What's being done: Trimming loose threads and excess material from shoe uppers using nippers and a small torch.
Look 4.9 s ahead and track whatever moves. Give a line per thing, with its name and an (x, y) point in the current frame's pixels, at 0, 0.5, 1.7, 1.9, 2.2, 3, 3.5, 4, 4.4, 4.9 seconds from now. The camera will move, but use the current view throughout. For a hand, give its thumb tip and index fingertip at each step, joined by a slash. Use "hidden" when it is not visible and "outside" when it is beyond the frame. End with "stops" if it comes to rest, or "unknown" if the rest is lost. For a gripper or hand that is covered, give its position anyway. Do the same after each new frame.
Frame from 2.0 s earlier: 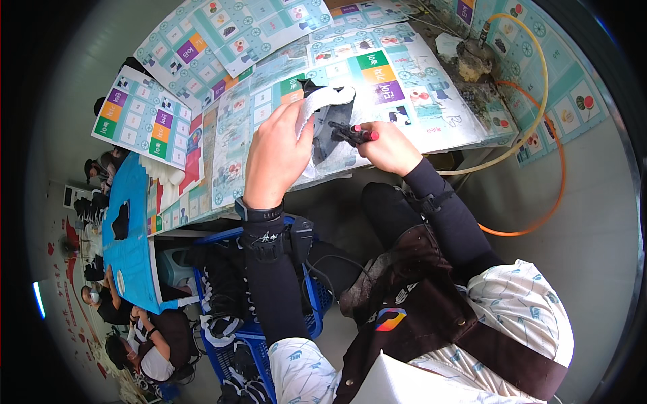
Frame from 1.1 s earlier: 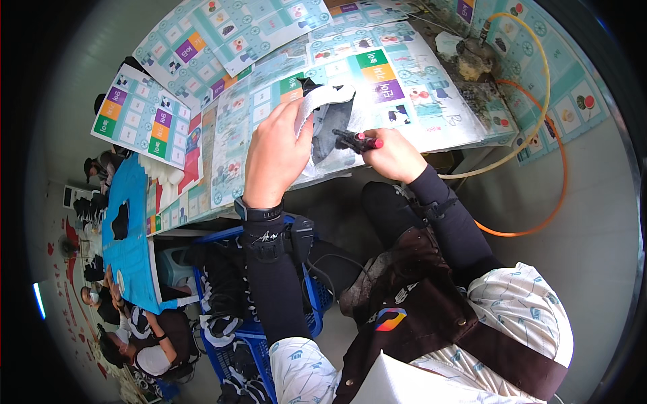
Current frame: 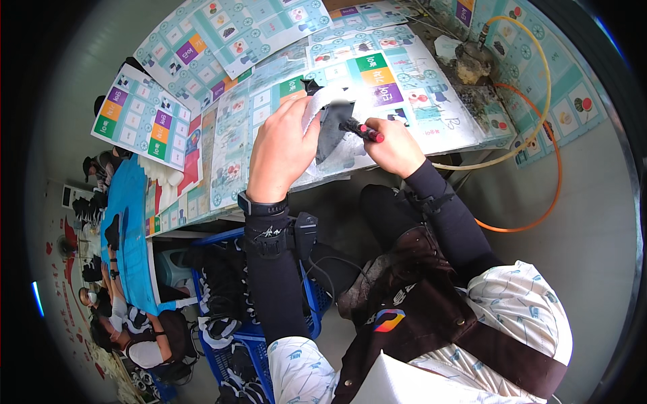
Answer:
black spray gun with red knobs: (362, 130) (366, 123) (374, 124) (367, 133) (376, 122) (373, 126) (363, 144) (366, 131) (364, 127) (357, 135)
right hand: (374, 135)/(371, 134) (373, 132)/(371, 128) (383, 132)/(382, 127) (378, 136)/(376, 138) (382, 130)/(382, 126) (383, 133)/(382, 134) (371, 148)/(367, 146) (374, 139)/(370, 138) (372, 135)/(368, 133) (367, 138)/(364, 136)

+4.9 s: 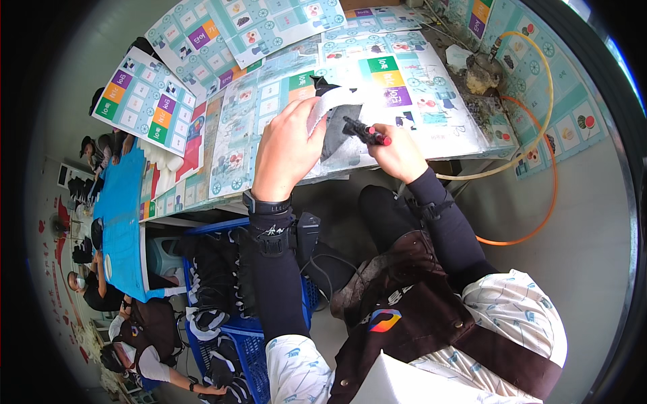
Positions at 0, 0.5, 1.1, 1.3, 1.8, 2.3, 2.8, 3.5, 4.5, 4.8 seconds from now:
black spray gun with red knobs: (365, 133) (360, 141) (361, 141) (367, 147) (442, 107) (427, 113) stops
black shoe upper with white collar: (337, 115) (337, 116) (337, 117) (345, 115) (300, 160) (165, 248) hidden hidden hidden hidden
nested stack of black shoe uppers: hidden hidden hidden hidden (230, 281) (230, 281) (230, 281) (235, 266) (216, 287) (267, 271)
black shoe upper with white collar: hidden hidden hidden hidden hidden hidden hidden (231, 240) (246, 244) (265, 228)
left hand: (323, 113)/(317, 99) (322, 115)/(316, 100) (324, 116)/(316, 102) (330, 112)/(324, 98) (272, 200)/(267, 186) (174, 284)/(170, 274) (256, 302)/(253, 305) (265, 305)/(273, 304) (251, 331)/(246, 329) (277, 306)/(283, 306)
right hand: (375, 137)/(372, 135) (368, 147)/(365, 148) (369, 151)/(365, 147) (375, 155)/(372, 155) (444, 116)/(443, 94) (396, 160)/(386, 146) (372, 198)/(361, 191) (304, 228)/(296, 223) (258, 237)/(260, 240) (271, 243)/(277, 242)

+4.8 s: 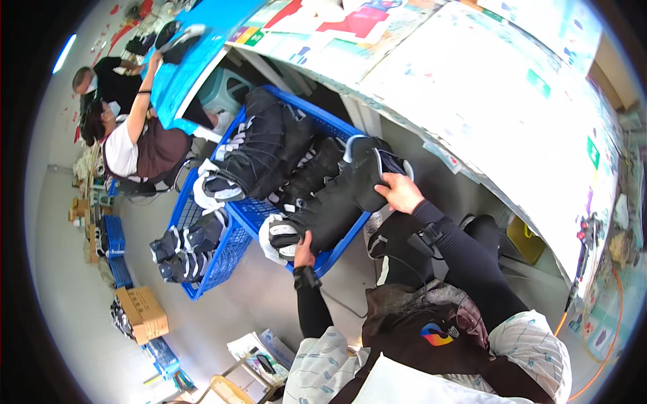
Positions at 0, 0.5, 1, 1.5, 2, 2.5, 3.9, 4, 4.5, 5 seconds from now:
black shoe upper with white collar: (375, 172) (428, 228) (437, 287) (410, 308) (397, 311) (405, 299) (569, 211) (565, 209) (562, 204) (557, 221)
left hand: (293, 238)/(296, 239) (329, 236)/(321, 226) (394, 274)/(428, 244) (411, 292)/(416, 268) (409, 286)/(415, 276) (407, 252)/(406, 257) (559, 260)/(578, 217) (557, 254)/(574, 213) (548, 254)/(559, 214) (557, 247)/(566, 213)
right hand: (360, 188)/(366, 191) (454, 232)/(444, 224) (443, 236)/(440, 232) (446, 273)/(446, 259) (444, 267)/(442, 257) (444, 240)/(445, 244) (568, 183)/(574, 174) (566, 182)/(571, 172) (558, 176)/(564, 164) (551, 194)/(560, 177)

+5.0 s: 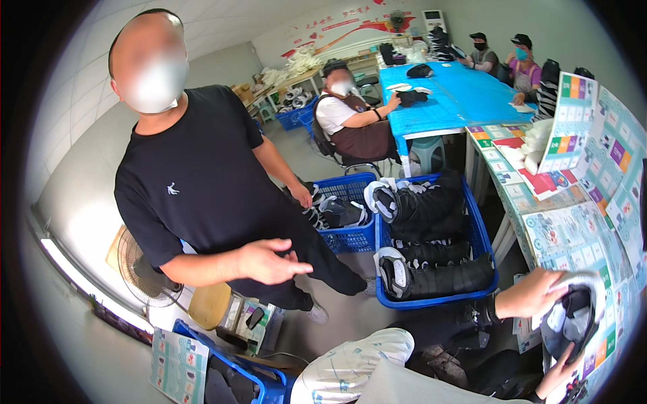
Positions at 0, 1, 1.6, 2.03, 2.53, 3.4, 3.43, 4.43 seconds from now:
black spray gun with red knobs: (576, 390) (578, 386) (573, 371) (574, 366) (581, 383) hidden hidden (564, 389)
black shoe upper with white collar: (571, 318) (613, 340) hidden (605, 336) (604, 316) (606, 299) (606, 294) (611, 264)
right hand: (573, 348)/(585, 343) (568, 399)/(570, 401) (567, 358)/(566, 356) (562, 367)/(561, 365) (574, 386)/(579, 369) (565, 392)/(569, 396) (565, 391)/(569, 394) (560, 391)/(564, 394)

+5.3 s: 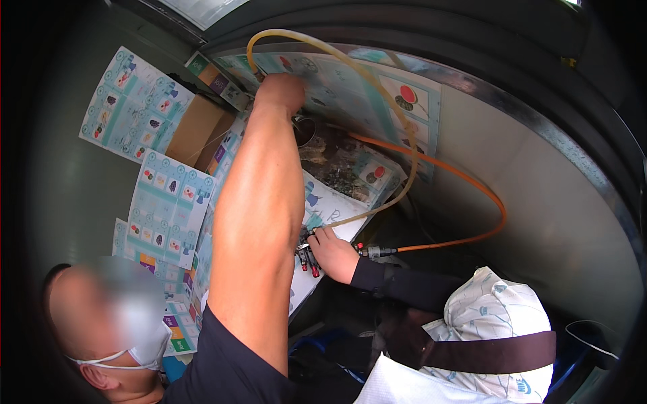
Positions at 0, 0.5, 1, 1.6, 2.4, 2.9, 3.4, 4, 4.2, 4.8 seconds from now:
black shoe upper with white collar: hidden hidden hidden (229, 299) (237, 314) hidden hidden hidden hidden hidden
left hand: (291, 91)/(288, 93) (290, 88)/(285, 91) (285, 74)/(277, 70) (311, 99)/(307, 94) (238, 80)/(233, 85) (283, 96)/(279, 101) (302, 114)/(297, 116) (298, 112)/(293, 116) (295, 114)/(290, 117) (297, 118)/(291, 122)
right hand: (320, 251)/(315, 240) (320, 252)/(315, 240) (319, 253)/(317, 240) (316, 253)/(312, 240) (316, 152)/(312, 140) (318, 254)/(314, 241) stops

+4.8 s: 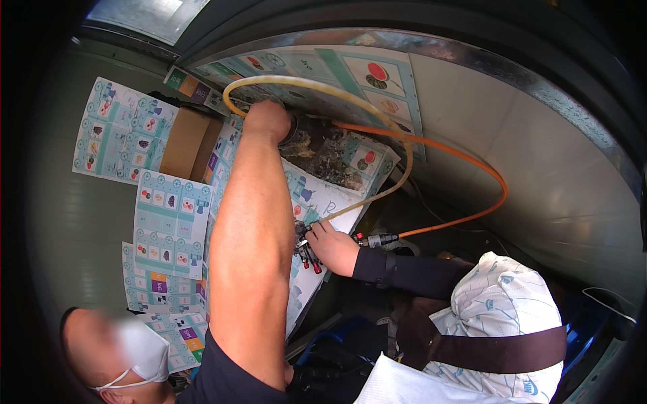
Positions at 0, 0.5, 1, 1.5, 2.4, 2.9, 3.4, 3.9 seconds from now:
black spray gun with red knobs: (305, 247) (303, 246) (304, 249) (306, 245) (277, 264) (280, 270) (279, 268) (284, 273)
black shoe upper with white collar: hidden hidden hidden (254, 293) (245, 280) (243, 290) (244, 300) (248, 305)
left hand: (279, 116)/(274, 121) (281, 116)/(276, 121) (283, 124)/(281, 127) (205, 228)/(203, 224) (238, 292)/(226, 284) (240, 297)/(230, 292) (243, 310)/(234, 305) (248, 317)/(236, 311)
right hand: (320, 247)/(315, 236) (321, 247)/(315, 236) (321, 248)/(314, 237) (323, 249)/(314, 237) (289, 270)/(294, 267) (289, 275)/(291, 272) stops

